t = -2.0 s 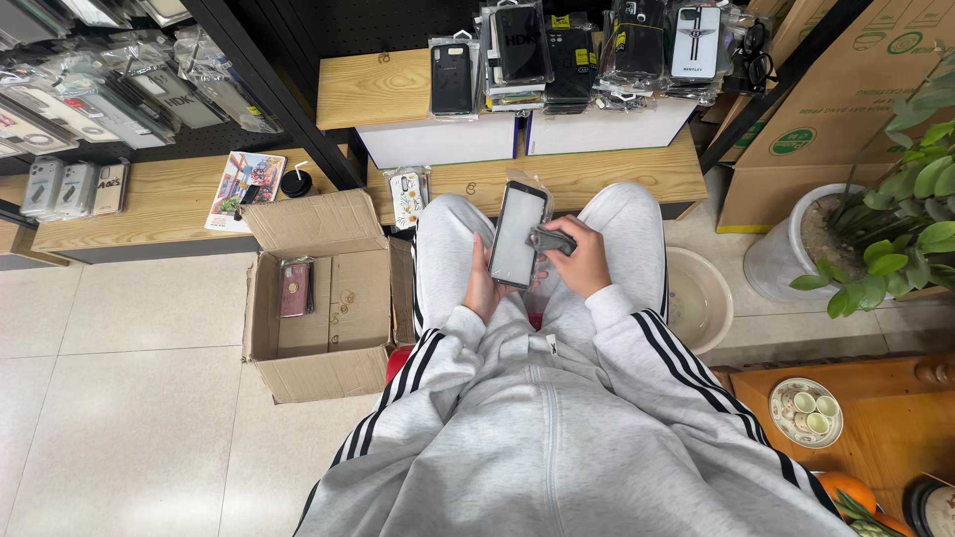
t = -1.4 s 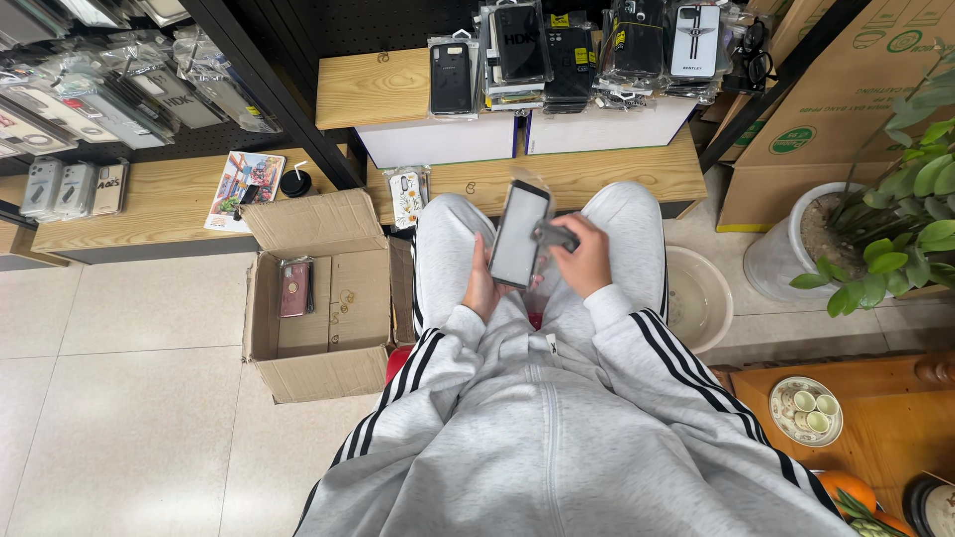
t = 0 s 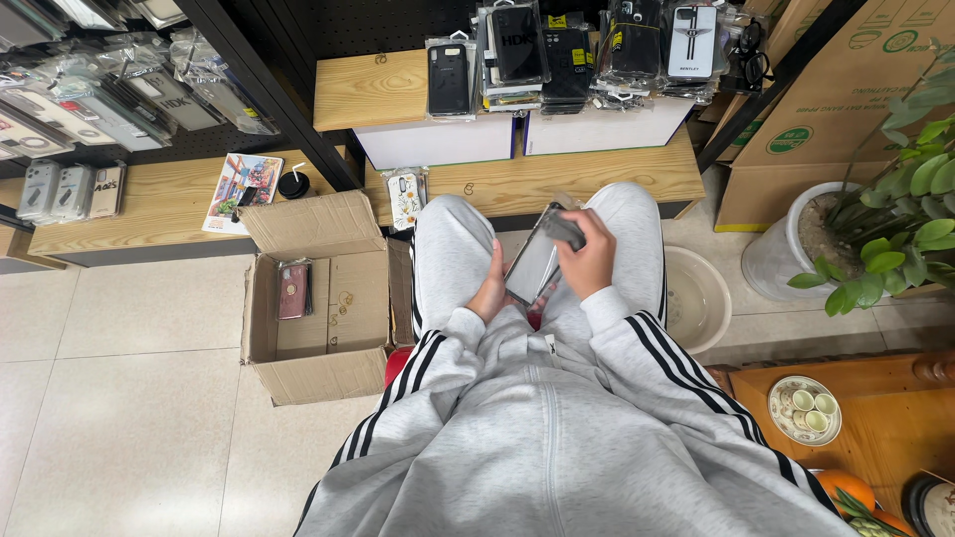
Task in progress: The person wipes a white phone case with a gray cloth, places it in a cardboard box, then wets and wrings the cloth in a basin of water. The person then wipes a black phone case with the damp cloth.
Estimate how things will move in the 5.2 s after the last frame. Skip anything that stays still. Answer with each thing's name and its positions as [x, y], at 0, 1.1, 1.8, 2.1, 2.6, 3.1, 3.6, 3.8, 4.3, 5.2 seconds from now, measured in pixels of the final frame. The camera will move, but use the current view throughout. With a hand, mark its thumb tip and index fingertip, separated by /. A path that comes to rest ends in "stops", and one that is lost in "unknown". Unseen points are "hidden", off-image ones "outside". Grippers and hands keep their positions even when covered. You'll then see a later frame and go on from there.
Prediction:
white phone case with blue flowers: [537, 255] [537, 265] [510, 233] [512, 233] [526, 244] [537, 257] [535, 253] [535, 251] [531, 244] [540, 254]
gray cloth: [563, 230] [559, 229] [541, 250] [544, 246] [568, 226] [562, 230] [555, 237] [543, 245] [527, 261] [583, 221]
left hand: [505, 236]/[548, 262] [517, 239]/[554, 261] [473, 231]/[512, 235] [476, 231]/[512, 235] [491, 233]/[530, 247] [511, 234]/[552, 265] [504, 234]/[548, 257] [497, 235]/[541, 255] [484, 235]/[535, 248] [505, 236]/[548, 255]
right hand: [560, 236]/[561, 218] [560, 239]/[556, 217] [540, 256]/[530, 240] [543, 254]/[534, 237] [565, 233]/[566, 217] [560, 235]/[559, 220] [549, 243]/[546, 225] [539, 250]/[532, 233] [529, 266]/[514, 249] [581, 224]/[584, 210]

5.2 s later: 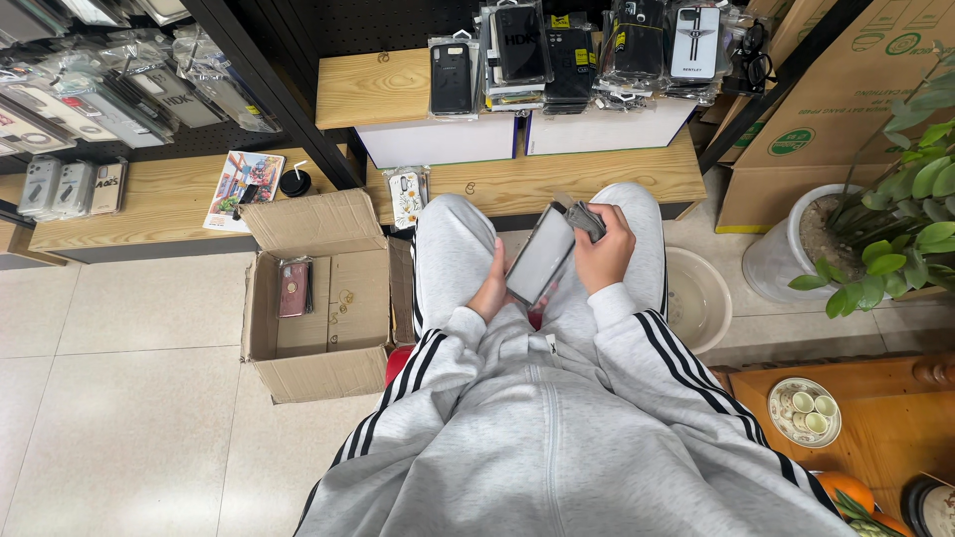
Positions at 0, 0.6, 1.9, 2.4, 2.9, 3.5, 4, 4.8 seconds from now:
white phone case with blue flowers: [542, 254] [512, 229] [532, 242] [537, 251] [545, 262] [515, 234] [512, 232] [537, 255]
gray cloth: [585, 221] [545, 248] [531, 257] [552, 239] [577, 225] [545, 247] [544, 247] [562, 231]
left hand: [507, 235]/[550, 254] [473, 233]/[511, 231] [489, 235]/[530, 246] [507, 233]/[546, 254] [523, 240]/[560, 265] [470, 230]/[512, 235] [464, 229]/[508, 230] [501, 235]/[540, 254]
right hand: [583, 223]/[586, 210] [539, 256]/[536, 239] [530, 261]/[521, 245] [546, 242]/[542, 227] [575, 229]/[576, 214] [539, 254]/[536, 237] [536, 252]/[534, 236] [554, 233]/[558, 222]

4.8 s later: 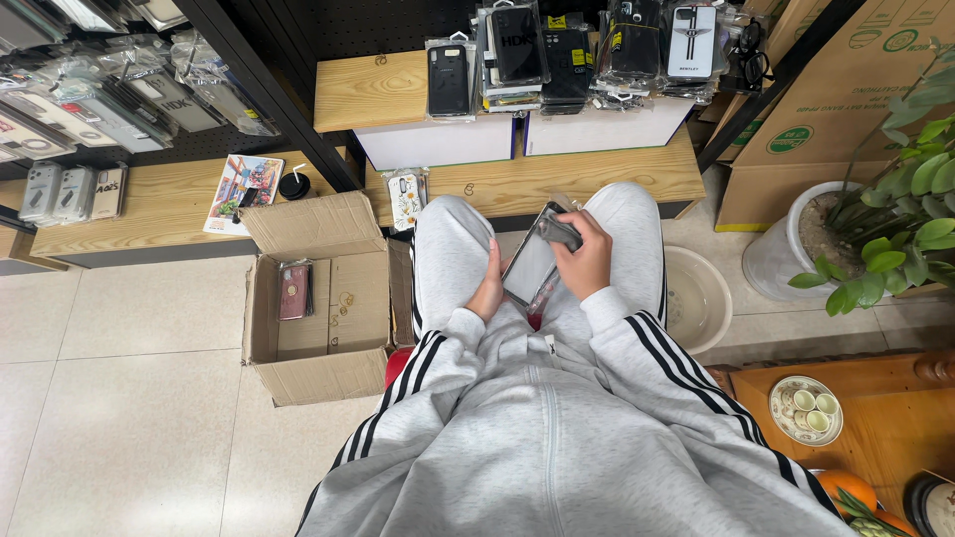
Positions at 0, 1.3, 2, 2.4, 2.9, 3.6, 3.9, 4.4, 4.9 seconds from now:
white phone case with blue flowers: [536, 255] [531, 247] [533, 246] [539, 256] [538, 251] [532, 245] [537, 248] [518, 234] [513, 234]
gray cloth: [560, 231] [573, 227] [584, 221] [549, 240] [541, 246] [548, 242] [574, 226] [551, 239] [546, 243]
left hand: [499, 235]/[538, 254] [493, 226]/[543, 253] [499, 230]/[543, 247] [508, 235]/[550, 256] [501, 236]/[541, 250] [501, 228]/[534, 241] [522, 241]/[524, 252] [496, 231]/[513, 246] [493, 224]/[516, 236]
right hand: [552, 233]/[556, 222] [569, 230]/[573, 216] [575, 216]/[583, 212] [540, 238]/[540, 227] [536, 252]/[531, 235] [542, 246]/[541, 229] [570, 229]/[575, 214] [542, 246]/[542, 228] [537, 247]/[539, 232]

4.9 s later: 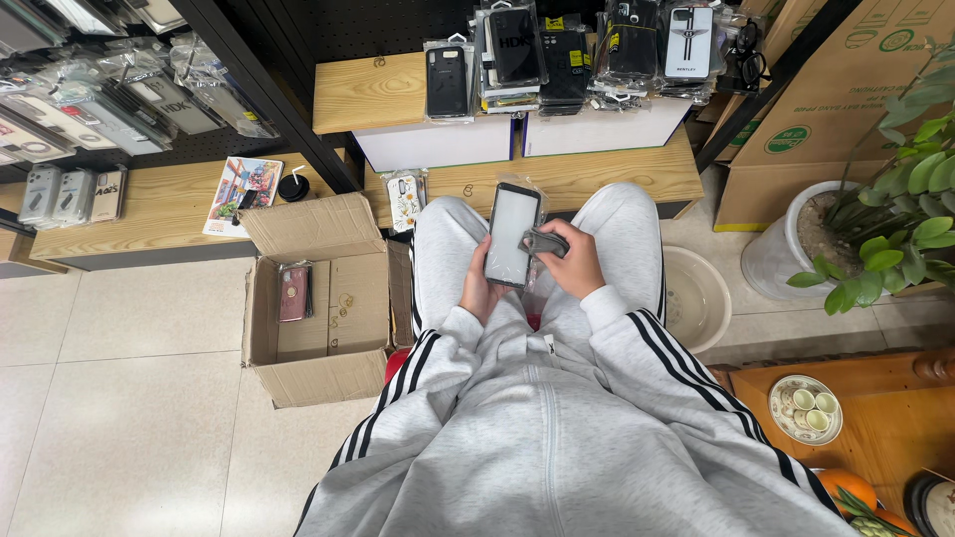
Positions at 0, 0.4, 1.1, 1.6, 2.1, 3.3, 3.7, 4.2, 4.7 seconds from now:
white phone case with blue flowers: [512, 234] [537, 252] [537, 256] [524, 238] [539, 247] [538, 248] [538, 247] [543, 259] [539, 252]
gray cloth: [545, 243] [587, 221] [571, 226] [546, 241] [576, 222] [577, 223] [552, 235] [567, 226] [540, 246]
left hand: [491, 224]/[515, 237] [523, 246]/[533, 253] [521, 252]/[538, 251] [522, 249]/[516, 233] [529, 257]/[528, 238] [531, 258]/[532, 236] [536, 257]/[533, 233] [546, 269]/[545, 244] [509, 232]/[534, 238]
right hand: [535, 248]/[538, 232] [576, 214]/[585, 213] [555, 225]/[565, 214] [536, 246]/[541, 231] [561, 217]/[572, 215] [569, 224]/[575, 213] [545, 241]/[548, 224] [555, 225]/[563, 216] [535, 255]/[532, 233]

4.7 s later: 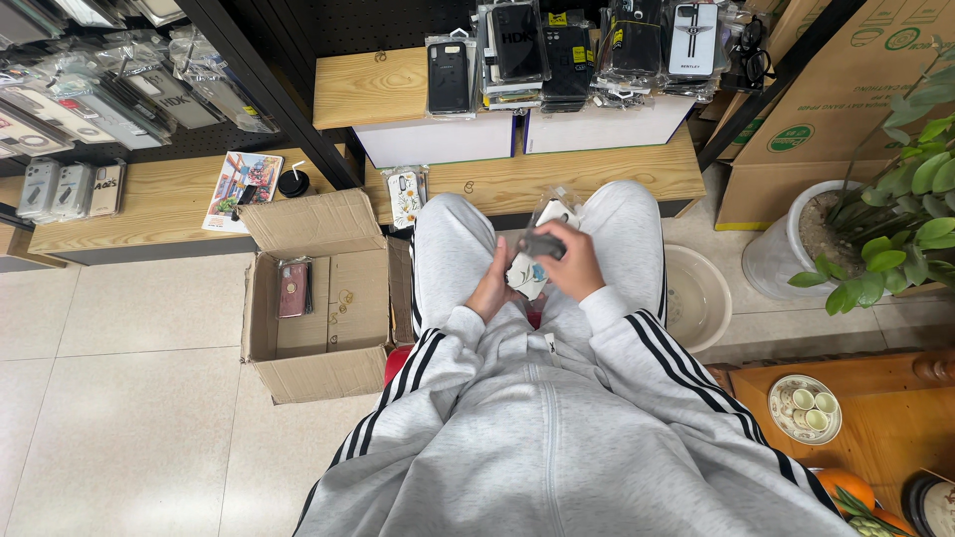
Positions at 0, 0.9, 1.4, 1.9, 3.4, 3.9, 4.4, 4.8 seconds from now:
white phone case with blue flowers: [540, 251] [535, 242] [506, 225] [528, 235] [528, 225] [492, 213] [470, 200] [396, 193]
gray cloth: [542, 245] [550, 237] [538, 250] [578, 221] [674, 187] [676, 302] hidden hidden
left hand: [510, 230]/[535, 236] [511, 231]/[529, 235] [494, 230]/[489, 221] [517, 240]/[518, 225] [516, 235]/[514, 218] [481, 224]/[473, 207] [457, 205]/[453, 198] [394, 201]/[384, 199]
right hand: [536, 253]/[533, 231] [547, 241]/[546, 226] [532, 258]/[527, 240] [561, 217]/[570, 209] [668, 177]/[673, 180] [683, 282]/[690, 285] [695, 218]/[693, 221] [615, 166]/[616, 178]

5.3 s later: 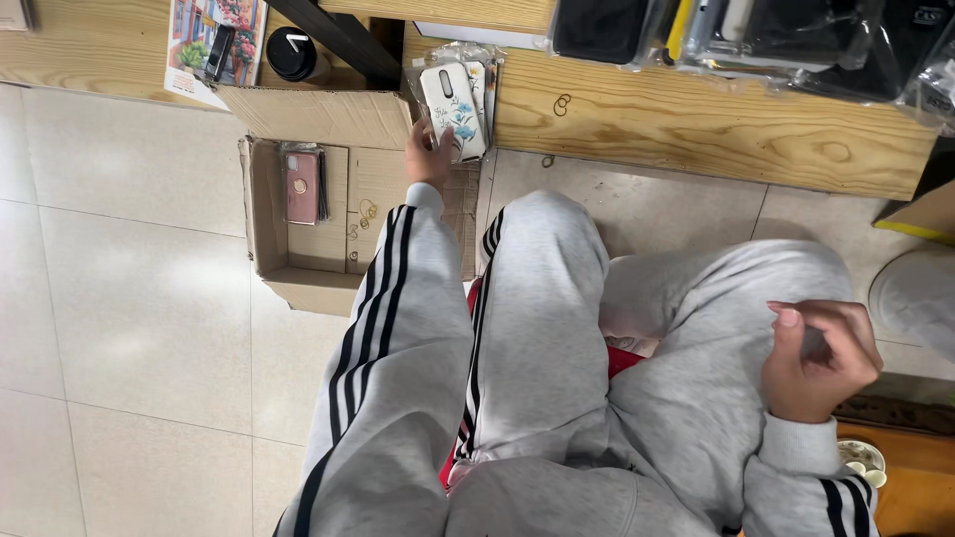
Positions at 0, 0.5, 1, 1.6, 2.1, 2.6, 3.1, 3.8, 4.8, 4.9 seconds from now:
white phone case with blue flowers: [452, 112] [457, 109] [476, 103] [484, 102] [481, 108] [472, 111] [487, 115] [485, 283] [307, 220] [308, 209]
stack of wrapped phone cases with daisy print: [473, 92] [473, 92] [490, 95] [505, 96] [501, 102] [464, 107] [476, 112] [478, 284] [299, 217] [302, 207]
left hand: [451, 127]/[431, 118] [473, 131]/[439, 122] [499, 126]/[462, 125] [511, 120]/[470, 131] [509, 128]/[485, 141] [476, 153]/[448, 131] [481, 155]/[455, 131] [468, 316]/[441, 273] [294, 227]/[317, 239] [295, 214]/[323, 237]
right hand: [791, 303]/[775, 307] [780, 293]/[763, 299] [778, 292]/[763, 297] [776, 289]/[762, 293] [777, 290]/[764, 297] [773, 288]/[761, 293] [765, 285]/[757, 292] [457, 264]/[504, 201] [339, 228]/[378, 210] [345, 228]/[370, 217]

